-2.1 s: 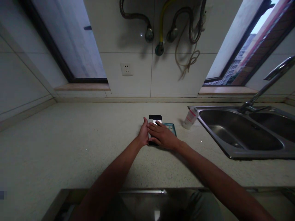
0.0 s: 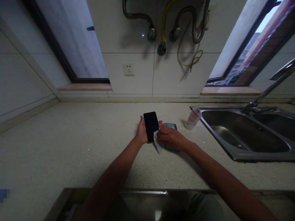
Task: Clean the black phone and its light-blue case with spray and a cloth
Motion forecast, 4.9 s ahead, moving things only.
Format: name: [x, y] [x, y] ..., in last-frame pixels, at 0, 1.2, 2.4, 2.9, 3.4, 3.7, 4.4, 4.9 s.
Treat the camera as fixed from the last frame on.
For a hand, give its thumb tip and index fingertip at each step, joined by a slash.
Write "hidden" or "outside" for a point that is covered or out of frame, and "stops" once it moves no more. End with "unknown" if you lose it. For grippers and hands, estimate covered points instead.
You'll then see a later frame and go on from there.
smartphone with black screen and white back: [152, 127] [156, 130] [157, 131] [157, 132] [157, 132] [157, 132] [161, 137] [158, 134]
small light-grey cloth: [158, 141] [164, 129] [166, 130] [166, 128] [168, 134] [170, 123] stops
left hand: [141, 116]/[158, 119] [149, 117]/[162, 119] [150, 117]/[164, 123] [151, 118]/[165, 124] [151, 118]/[164, 126] [155, 118]/[159, 125] [166, 131]/[170, 133] [153, 118]/[169, 126]
right hand: [158, 140]/[157, 141] [165, 125]/[163, 124] [164, 125]/[164, 127] [166, 124]/[165, 125] [164, 130]/[164, 132] [169, 124]/[169, 122] [171, 122]/[168, 121] [170, 122]/[166, 121]

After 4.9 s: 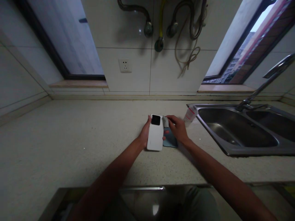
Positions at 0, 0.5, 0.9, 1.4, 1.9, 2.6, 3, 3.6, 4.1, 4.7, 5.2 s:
smartphone with black screen and white back: [155, 132] [157, 137] [151, 128] [154, 131] [157, 134] [157, 133] [156, 133] [157, 133] [158, 134] [157, 133] [150, 128]
small light-grey cloth: [166, 122] [158, 129] [150, 141] [161, 125] [155, 132] [156, 129] [155, 130] [168, 121] [156, 125] [161, 122] [149, 136]
left hand: [150, 116]/[166, 123] [153, 119]/[166, 129] [141, 115]/[157, 118] [148, 117]/[162, 121] [151, 117]/[160, 126] [150, 117]/[159, 124] [150, 117]/[159, 124] [148, 117]/[164, 123] [152, 119]/[163, 125] [148, 119]/[161, 126] [140, 116]/[156, 118]
right hand: [167, 119]/[163, 119] [161, 128]/[154, 125] [153, 142]/[147, 143] [164, 123]/[159, 121] [157, 130]/[152, 129] [157, 129]/[152, 127] [157, 130]/[153, 129] [171, 119]/[167, 116] [158, 128]/[154, 122] [162, 125]/[157, 122] [152, 145]/[146, 143]

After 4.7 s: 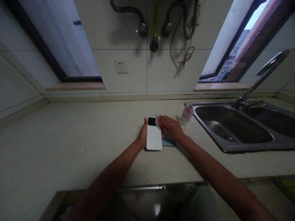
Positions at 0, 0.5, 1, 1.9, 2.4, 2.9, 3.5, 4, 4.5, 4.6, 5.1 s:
smartphone with black screen and white back: [154, 133] [147, 129] [143, 126] [149, 129] [154, 132] [148, 128] [148, 129] [153, 132] [150, 131] [149, 130] [153, 133]
small light-grey cloth: [158, 122] [146, 136] [151, 132] [152, 126] [157, 121] [153, 130] [149, 139] [148, 133] [149, 145] [150, 144] [159, 121]
left hand: [145, 119]/[159, 126] [137, 117]/[153, 118] [133, 118]/[148, 116] [140, 118]/[154, 118] [146, 118]/[158, 123] [138, 116]/[152, 119] [139, 118]/[152, 119] [143, 118]/[156, 125] [140, 117]/[153, 119] [140, 117]/[154, 119] [145, 117]/[161, 122]
right hand: [159, 124]/[154, 121] [149, 145]/[144, 144] [154, 137]/[148, 134] [154, 131]/[150, 127] [158, 122]/[156, 115] [155, 132]/[152, 131] [150, 141]/[148, 141] [150, 137]/[146, 133] [150, 151]/[152, 152] [151, 146]/[153, 148] [161, 122]/[158, 122]

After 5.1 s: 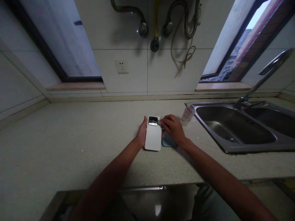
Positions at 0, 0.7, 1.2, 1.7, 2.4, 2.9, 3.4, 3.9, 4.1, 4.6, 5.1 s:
smartphone with black screen and white back: [153, 133] [157, 141] [156, 137] [153, 132] [151, 130] [152, 136] [148, 134] [151, 135] [150, 135] [151, 132] [151, 133]
light-blue phone case: [169, 136] [169, 136] [169, 136] [169, 136] [168, 133] [165, 129] [159, 134] [152, 136] [151, 136] [152, 132] [152, 133]
small light-grey cloth: [160, 122] [160, 121] [152, 124] [159, 132] hidden hidden hidden [169, 141] [169, 142] [166, 134] [164, 135]
left hand: [146, 117]/[161, 123] [152, 120]/[168, 130] [148, 119]/[163, 124] [147, 119]/[156, 120] [145, 117]/[152, 120] [157, 121]/[155, 124] [149, 121]/[144, 121] [149, 121]/[145, 118] [149, 122]/[144, 116] [146, 115]/[147, 118] [147, 117]/[147, 121]
right hand: [161, 122]/[159, 122] [161, 121]/[159, 123] [153, 134]/[148, 133] [156, 130]/[154, 131] [170, 125]/[177, 129] [169, 126]/[169, 129] [159, 130]/[161, 131] [154, 133]/[156, 134] [154, 135]/[151, 135] [154, 131]/[153, 130] [154, 134]/[155, 133]

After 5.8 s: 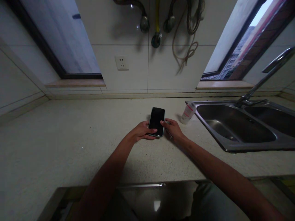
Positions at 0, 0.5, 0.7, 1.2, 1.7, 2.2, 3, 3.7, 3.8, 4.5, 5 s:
smartphone with black screen and white back: [156, 122] [154, 125] [151, 131] [149, 136] [147, 137] [147, 137] [147, 137] [147, 137] [147, 137] [144, 133] [147, 128]
light-blue phone case: [156, 123] [154, 126] [151, 132] [149, 136] [147, 137] [147, 138] [147, 138] [147, 138] [147, 138] [145, 134] [147, 128]
small light-grey cloth: [168, 128] [167, 128] [165, 133] [170, 141] [177, 129] [182, 131] stops
left hand: [159, 131]/[157, 126] [155, 118]/[151, 118] [156, 120]/[143, 112] [155, 127]/[146, 117] [153, 129]/[143, 119] [153, 129]/[143, 120] [129, 117]/[130, 120] [149, 126]/[139, 127] [154, 131]/[142, 127] [155, 131]/[143, 120] [153, 126]/[140, 112]
right hand: [160, 121]/[160, 123] [158, 124]/[160, 126] [153, 130]/[155, 131] [154, 133]/[156, 138] [173, 122]/[174, 123] [156, 132]/[156, 135] [163, 119]/[165, 125] [157, 128]/[159, 133] [156, 131]/[155, 133] [156, 130]/[154, 122] [157, 128]/[154, 127]

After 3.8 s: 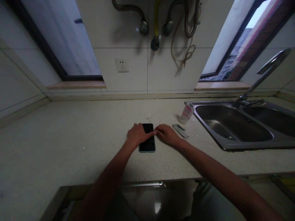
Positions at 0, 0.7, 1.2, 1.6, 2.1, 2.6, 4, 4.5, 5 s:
smartphone with black screen and white back: [147, 138] [145, 133] [147, 128] [148, 127] [147, 126] [149, 127] [149, 125] [152, 121] [150, 121]
light-blue phone case: [147, 138] [145, 134] [147, 128] [148, 127] [148, 127] [149, 128] [150, 125] [154, 121] [150, 120]
left hand: [154, 131]/[142, 128] [155, 131]/[143, 120] [153, 126]/[140, 112] [154, 123]/[140, 113] [143, 115]/[141, 120] [144, 118]/[142, 120] unknown
right hand: [156, 131]/[155, 133] [156, 130]/[153, 123] [157, 128]/[154, 127] [155, 131]/[154, 135] [153, 139]/[152, 135] [156, 140]/[154, 135] [155, 138]/[154, 132] [157, 135]/[152, 126] [158, 134]/[152, 125]

